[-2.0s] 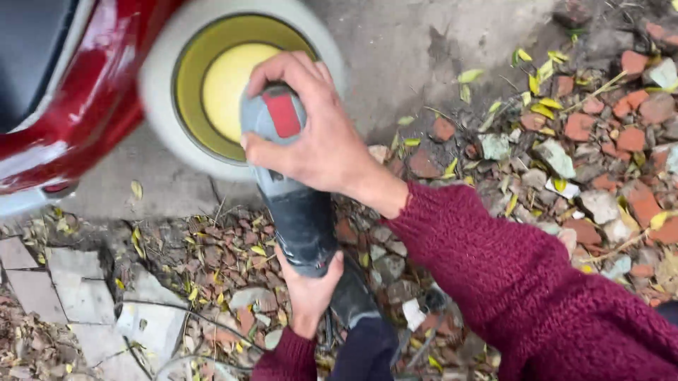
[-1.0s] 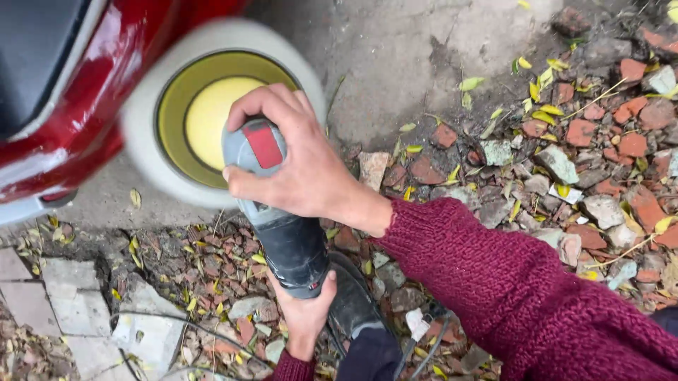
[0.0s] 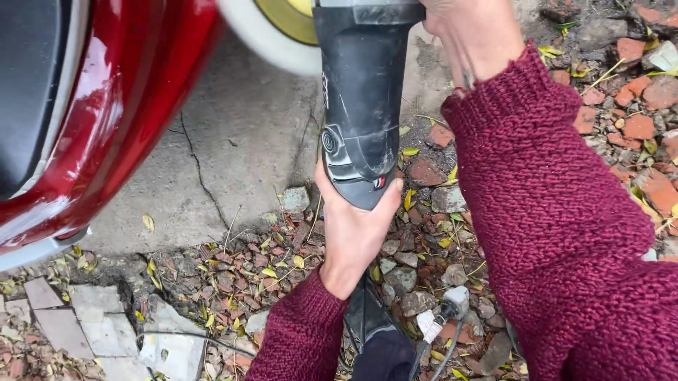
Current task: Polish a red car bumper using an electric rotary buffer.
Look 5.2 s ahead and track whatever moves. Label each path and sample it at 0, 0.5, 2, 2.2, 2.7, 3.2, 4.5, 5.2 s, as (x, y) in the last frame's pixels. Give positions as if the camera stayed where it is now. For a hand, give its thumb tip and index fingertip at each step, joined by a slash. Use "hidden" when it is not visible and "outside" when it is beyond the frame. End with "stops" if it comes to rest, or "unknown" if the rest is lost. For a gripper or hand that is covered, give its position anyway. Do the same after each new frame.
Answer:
electric rotary buffer with white and yellow pad: (358, 16) (287, 182) (220, 161) (255, 76) (220, 205) (198, 231) (197, 258) (228, 116)
left hand: (397, 186)/(326, 148) (353, 265)/(303, 241) (241, 329)/(145, 314) (265, 272)/(154, 239) unknown
right hand: outside (252, 150)/(254, 99) (277, 89)/(251, 59) outside (252, 159)/(225, 120) (229, 179)/(207, 138) (218, 206)/(189, 166) (276, 17)/outside

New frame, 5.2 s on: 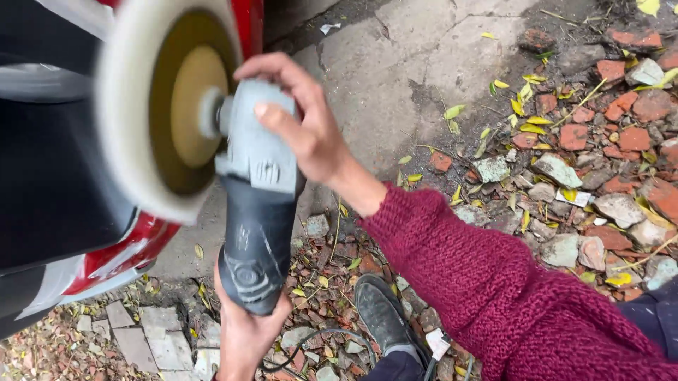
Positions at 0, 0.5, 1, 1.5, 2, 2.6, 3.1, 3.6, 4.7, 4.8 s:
electric rotary buffer with white and yellow pad: (244, 171) (223, 309) (285, 260) (263, 224) (255, 282) (274, 223) (269, 146) (301, 149) (249, 290) (255, 279)
left hand: (285, 292)/(215, 256) outside/(214, 354) (326, 342)/(280, 310) (326, 330)/(287, 271) (336, 358)/(297, 318) (352, 322)/(316, 267) (358, 275)/(322, 208) (370, 279)/(339, 206) (338, 345)/(306, 310) (344, 340)/(309, 303)
right hand: (262, 116)/(244, 82) (219, 281)/(208, 253) (266, 247)/(259, 222) (221, 209)/(219, 158) (184, 299)/(182, 260) (192, 220)/(198, 179) (163, 117)/(174, 79) (202, 113)/(206, 73) (177, 300)/(166, 276) (182, 287)/(172, 261)

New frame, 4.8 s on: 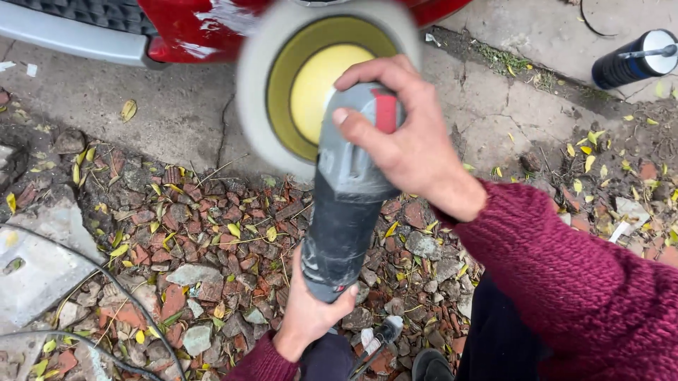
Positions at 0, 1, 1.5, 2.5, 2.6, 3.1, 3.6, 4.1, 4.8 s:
electric rotary buffer with white and yellow pad: (347, 175) (296, 178) (301, 168) (328, 180) (303, 182) (298, 216) (244, 166) (244, 155) (208, 230)
left hand: (353, 287)/(319, 238) (330, 285)/(279, 245) (329, 275)/(260, 248) (343, 308)/(321, 250) (333, 304)/(302, 257) (186, 290)/(183, 246) (46, 233)/(133, 210) (54, 245)/(136, 210) (164, 333)/(127, 297)
right hand: (342, 121)/(348, 88) (293, 135)/(285, 100) (347, 125)/(310, 78) (305, 123)/(314, 84) (277, 137)/(274, 97) (389, 153)/(356, 133) (336, 138)/(307, 123) (300, 143)/(282, 136) (253, 148)/(238, 140)

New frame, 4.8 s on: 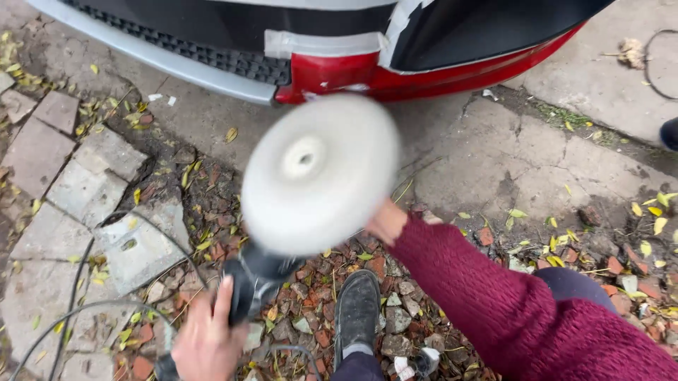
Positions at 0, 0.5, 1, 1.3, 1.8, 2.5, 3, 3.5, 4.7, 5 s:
electric rotary buffer with white and yellow pad: (291, 233) (390, 209) (333, 209) (391, 202) (373, 203) (334, 208) (303, 197) (293, 202) (271, 189) (280, 193)
left hand: (240, 314)/(226, 275) (369, 322)/(352, 271) (360, 310)/(340, 274) (382, 310)/(364, 264) (372, 300)/(354, 257) (356, 309)/(337, 267) (333, 319)/(328, 279) (327, 320)/(334, 309) (303, 302)/(289, 259) (312, 299)/(293, 267)
right hand: (340, 172)/(324, 165) (387, 183)/(397, 136) (323, 175)/(325, 142) (386, 165)/(396, 134) (368, 163)/(379, 133) (309, 173)/(316, 145) (257, 142)/(273, 116) (249, 162)/(262, 135) (227, 147)/(234, 126) (258, 143)/(261, 129)

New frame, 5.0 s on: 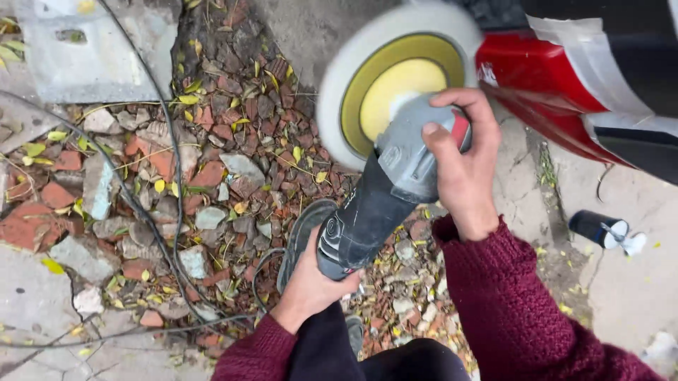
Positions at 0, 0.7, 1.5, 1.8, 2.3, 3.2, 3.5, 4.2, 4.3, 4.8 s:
electric rotary buffer with white and yellow pad: (394, 169) (399, 146) (431, 206) (432, 211) (452, 200) (469, 192) (480, 183) (457, 167) (454, 170) (479, 176)
left hand: (362, 272)/(339, 222) (370, 265)/(325, 216) (392, 333)/(376, 274) (398, 330)/(361, 268) (452, 309)/(400, 265) (505, 287)/(479, 261) (518, 292)/(496, 256) (510, 272)/(492, 243) (506, 266)/(487, 243) (516, 277)/(498, 252)
right hand: (430, 125)/(438, 106) (447, 112)/(440, 86) (456, 142)/(473, 114) (452, 167)/(462, 151) (451, 147)/(454, 139) (434, 164)/(436, 148) (448, 154)/(448, 142) (423, 134)/(423, 117) (414, 134)/(416, 113) (439, 147)/(440, 130)

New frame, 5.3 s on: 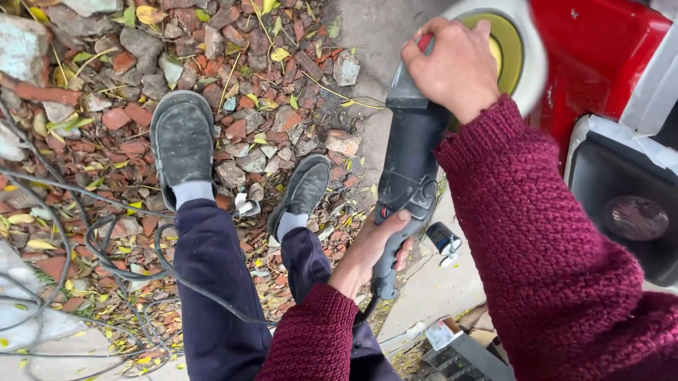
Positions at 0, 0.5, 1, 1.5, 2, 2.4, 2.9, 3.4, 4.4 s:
electric rotary buffer with white and yellow pad: (426, 111) (424, 110) (445, 176) (447, 184) (453, 175) (459, 213) (450, 175) (456, 178) (413, 145)
left hand: (408, 214)/(409, 220) (412, 220)/(412, 229) (434, 269)/(421, 245) (436, 269)/(424, 248) (458, 260)/(434, 227) (451, 283)/(433, 249) (450, 256)/(423, 226) (453, 254)/(426, 220) (437, 238)/(407, 203)
right hand: (409, 47)/(420, 41) (408, 43)/(428, 31) (429, 138)/(448, 122) (428, 145)/(445, 130) (448, 141)/(463, 123) (455, 178)/(473, 161) (451, 139)/(463, 125) (464, 138)/(476, 121) unknown

